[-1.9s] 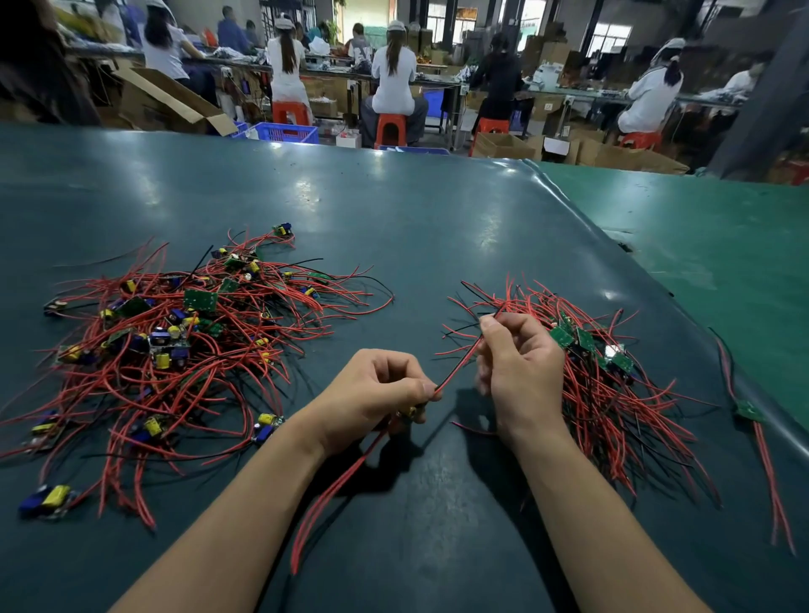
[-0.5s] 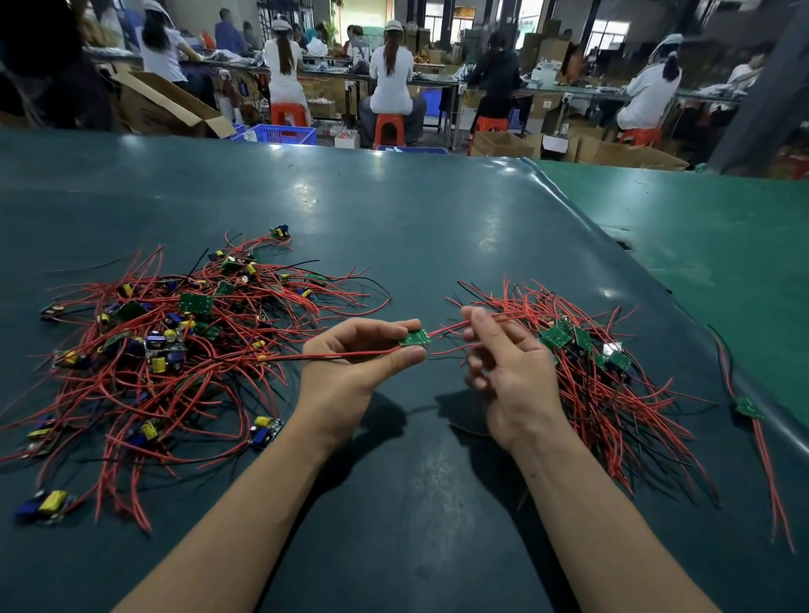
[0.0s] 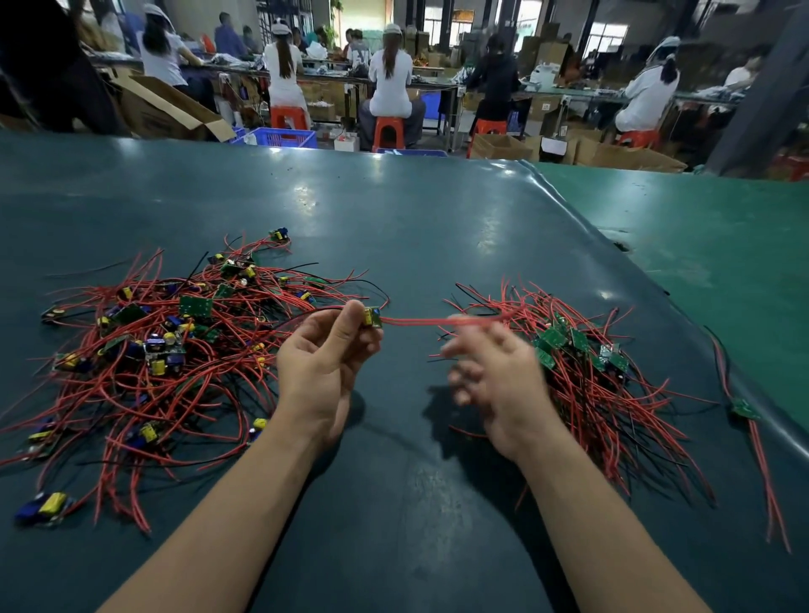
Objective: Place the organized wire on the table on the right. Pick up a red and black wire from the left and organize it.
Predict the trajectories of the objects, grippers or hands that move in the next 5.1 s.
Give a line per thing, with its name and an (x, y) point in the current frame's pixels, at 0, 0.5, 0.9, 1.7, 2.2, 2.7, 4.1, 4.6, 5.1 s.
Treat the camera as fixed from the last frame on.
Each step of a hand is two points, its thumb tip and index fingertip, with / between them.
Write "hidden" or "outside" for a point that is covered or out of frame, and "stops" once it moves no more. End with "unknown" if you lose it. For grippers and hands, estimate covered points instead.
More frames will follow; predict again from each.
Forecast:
small circuit board with red and black wires: (372, 317) (452, 328) (521, 329) stops
small circuit board with red and black wires: hidden hidden hidden hidden (447, 312) (456, 352) (404, 335) (415, 342) (407, 335)
left hand: (360, 313)/(362, 316) (401, 330)/(413, 345) (392, 341)/(391, 357) (276, 347)/(290, 306) (407, 349)/(419, 337) (395, 349)/(418, 356) (408, 341)/(406, 332) (419, 349)/(420, 341) (411, 343)/(411, 337)
right hand: (456, 326)/(452, 328) (440, 321)/(427, 347) (470, 315)/(462, 325) (421, 348)/(417, 354) (418, 342)/(403, 338) (457, 319)/(425, 361) (436, 334)/(430, 332) (445, 328)/(451, 337) (497, 312)/(486, 323)

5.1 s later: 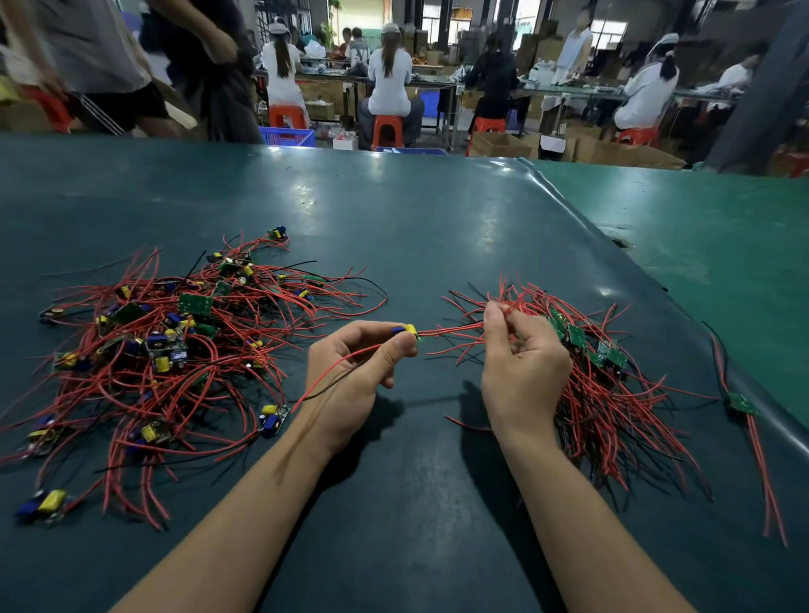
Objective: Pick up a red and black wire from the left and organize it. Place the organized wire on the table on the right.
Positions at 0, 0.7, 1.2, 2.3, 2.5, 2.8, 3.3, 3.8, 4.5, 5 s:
small circuit board with red and black wires: (406, 331) (396, 329) (411, 340) (392, 382) (395, 390) (393, 395) (388, 401) (409, 344) (558, 291) (547, 336)
left hand: (409, 339)/(410, 333) (402, 333)/(399, 329) (421, 351)/(412, 341) (412, 332)/(405, 355) (420, 342)/(425, 347) (418, 352)/(418, 357) (428, 347)/(418, 350) (400, 329)/(412, 326) (356, 320)/(358, 324) (321, 329)/(305, 315)
right hand: (496, 307)/(485, 319) (517, 304)/(507, 297) (456, 320)/(446, 330) (422, 330)/(406, 348) (440, 324)/(422, 334) (435, 326)/(420, 332) (544, 297)/(519, 303) (401, 351)/(404, 375) (566, 298)/(535, 316) (509, 308)/(474, 333)

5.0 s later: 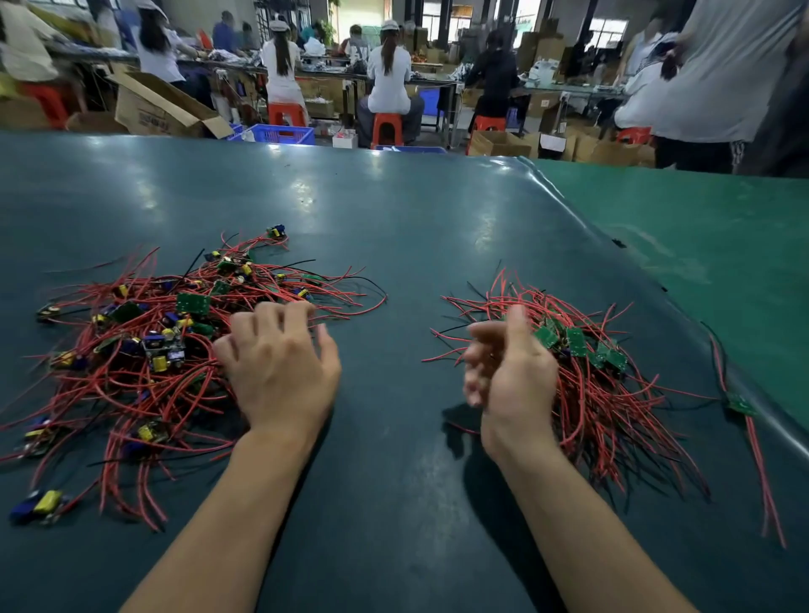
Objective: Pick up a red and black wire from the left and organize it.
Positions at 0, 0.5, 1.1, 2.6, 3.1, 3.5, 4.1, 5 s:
small circuit board with red and black wires: (192, 303) (192, 303) (199, 306) (424, 339) (388, 342) (400, 407) (397, 414) (398, 386)
left hand: (319, 329)/(302, 315) (272, 352)/(273, 338) (266, 332)/(226, 310) (415, 349)/(420, 346) (377, 322)/(381, 319) (423, 373)/(417, 393) (433, 393)/(423, 411) (414, 353)/(428, 367)
right hand: (508, 308)/(473, 334) (391, 364)/(393, 399) (390, 370)/(392, 402) (434, 331)/(430, 335) (399, 360)/(406, 350) (403, 357)/(398, 341) (409, 372)/(399, 373) (430, 333)/(418, 334)

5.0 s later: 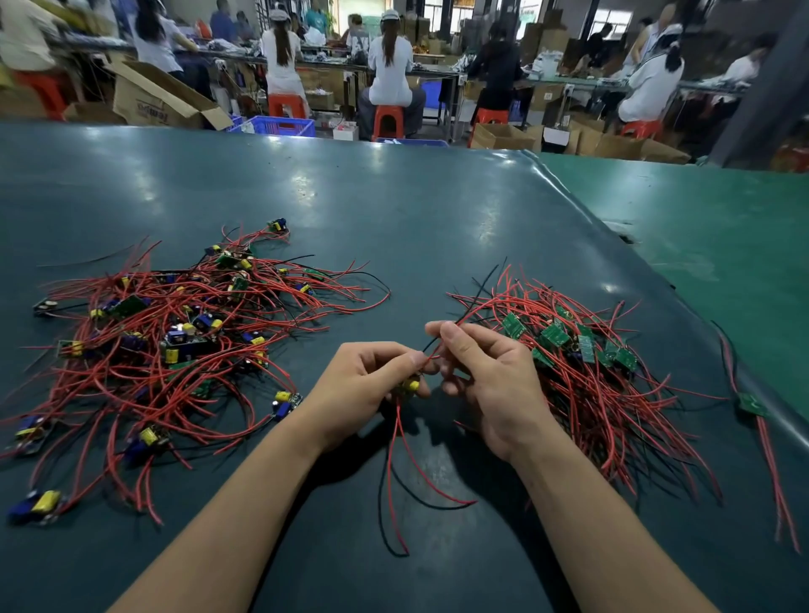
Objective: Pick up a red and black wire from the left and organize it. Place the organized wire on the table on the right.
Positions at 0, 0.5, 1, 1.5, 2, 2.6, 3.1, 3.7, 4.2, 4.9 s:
small circuit board with red and black wires: (408, 387) (405, 400) (400, 403) (394, 387) (397, 325) (422, 336) (424, 342) (413, 334) (451, 309) (531, 327)
left hand: (422, 351)/(436, 366) (428, 380)/(428, 396) (431, 380)/(428, 399) (415, 367)/(426, 375) (400, 346)/(398, 312) (422, 365)/(419, 329) (429, 369)/(424, 337) (420, 356)/(419, 331) (405, 329)/(417, 340) (386, 334)/(388, 343)
right hand: (438, 330)/(426, 332) (465, 320)/(456, 324) (447, 328)/(438, 345) (509, 299)/(487, 311) (422, 343)/(408, 329) (443, 327)/(439, 333) (486, 311)/(468, 314) (417, 348)/(417, 312) (447, 319)/(448, 336) (447, 318)/(427, 355)

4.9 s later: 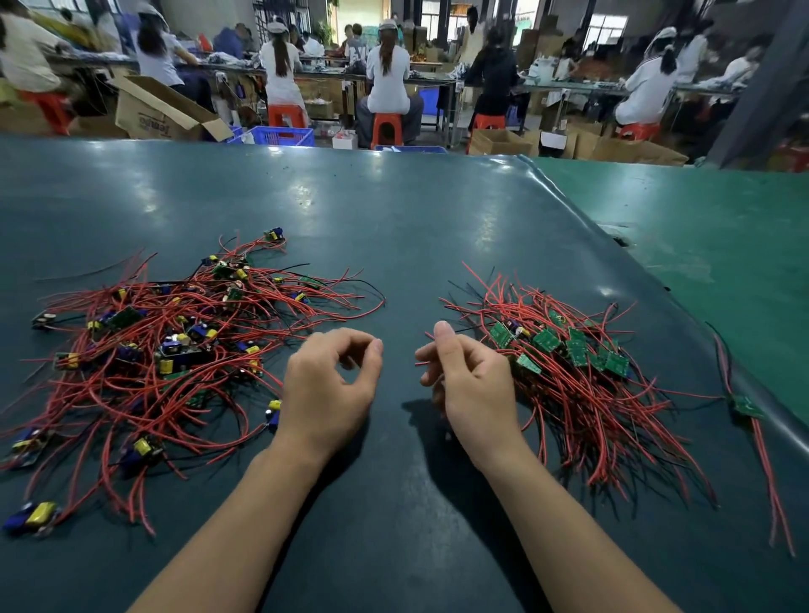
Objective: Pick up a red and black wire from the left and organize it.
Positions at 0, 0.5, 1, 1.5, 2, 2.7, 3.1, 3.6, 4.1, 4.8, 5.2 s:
small circuit board with red and black wires: hidden hidden (201, 329) (257, 305) (423, 334) (422, 335) (405, 338) (402, 337) (417, 343) (396, 342) (357, 300)
left hand: (376, 341)/(378, 349) (232, 340)/(228, 319) (241, 329)/(208, 307) (254, 310)/(260, 283) (417, 363)/(437, 365) (415, 346)/(401, 360) (406, 335)/(387, 364) (393, 333)/(397, 334) (414, 364)/(407, 344) (394, 357)/(390, 343) (347, 302)/(344, 279)
right hand: (436, 324)/(417, 361) (427, 330)/(406, 368) (421, 332)/(403, 375) (416, 336)/(402, 380) (439, 323)/(419, 333) (423, 343)/(423, 346) (413, 360)/(401, 356) (430, 339)/(425, 331) (429, 332)/(426, 336) (524, 304)/(520, 312) (523, 305)/(515, 311)

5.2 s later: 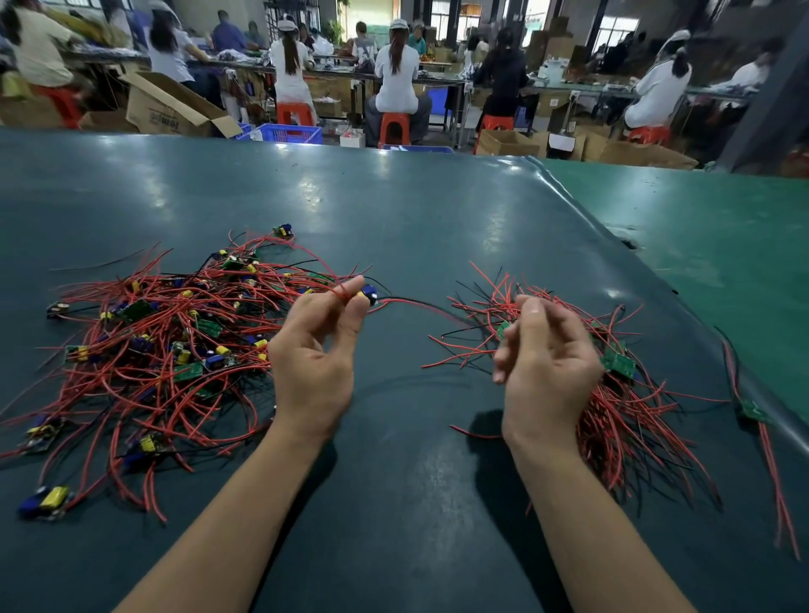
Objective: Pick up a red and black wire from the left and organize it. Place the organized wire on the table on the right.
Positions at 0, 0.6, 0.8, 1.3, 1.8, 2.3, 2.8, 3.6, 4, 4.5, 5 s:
small circuit board with red and black wires: (367, 296) (419, 336) (416, 343) (417, 341) (424, 354) (419, 349) (424, 352) (421, 335) (528, 303) (549, 338) (549, 338)
left hand: (357, 297)/(354, 275) (411, 340)/(425, 308) (419, 350)/(420, 305) (406, 342)/(412, 327) (426, 360)/(421, 353) (421, 356)/(414, 344) (424, 360)/(417, 344) (396, 337)/(395, 306) (323, 304)/(322, 306) (265, 329)/(244, 334) (305, 354)/(306, 341)
right hand: (531, 304)/(523, 310) (428, 345)/(417, 322) (431, 334)/(423, 325) (432, 334)/(424, 333) (455, 323)/(452, 326) (561, 302)/(553, 314) (445, 323)/(430, 334) (430, 323)/(417, 362) (541, 298)/(503, 326) (511, 311)/(475, 325) (479, 308)/(438, 341)

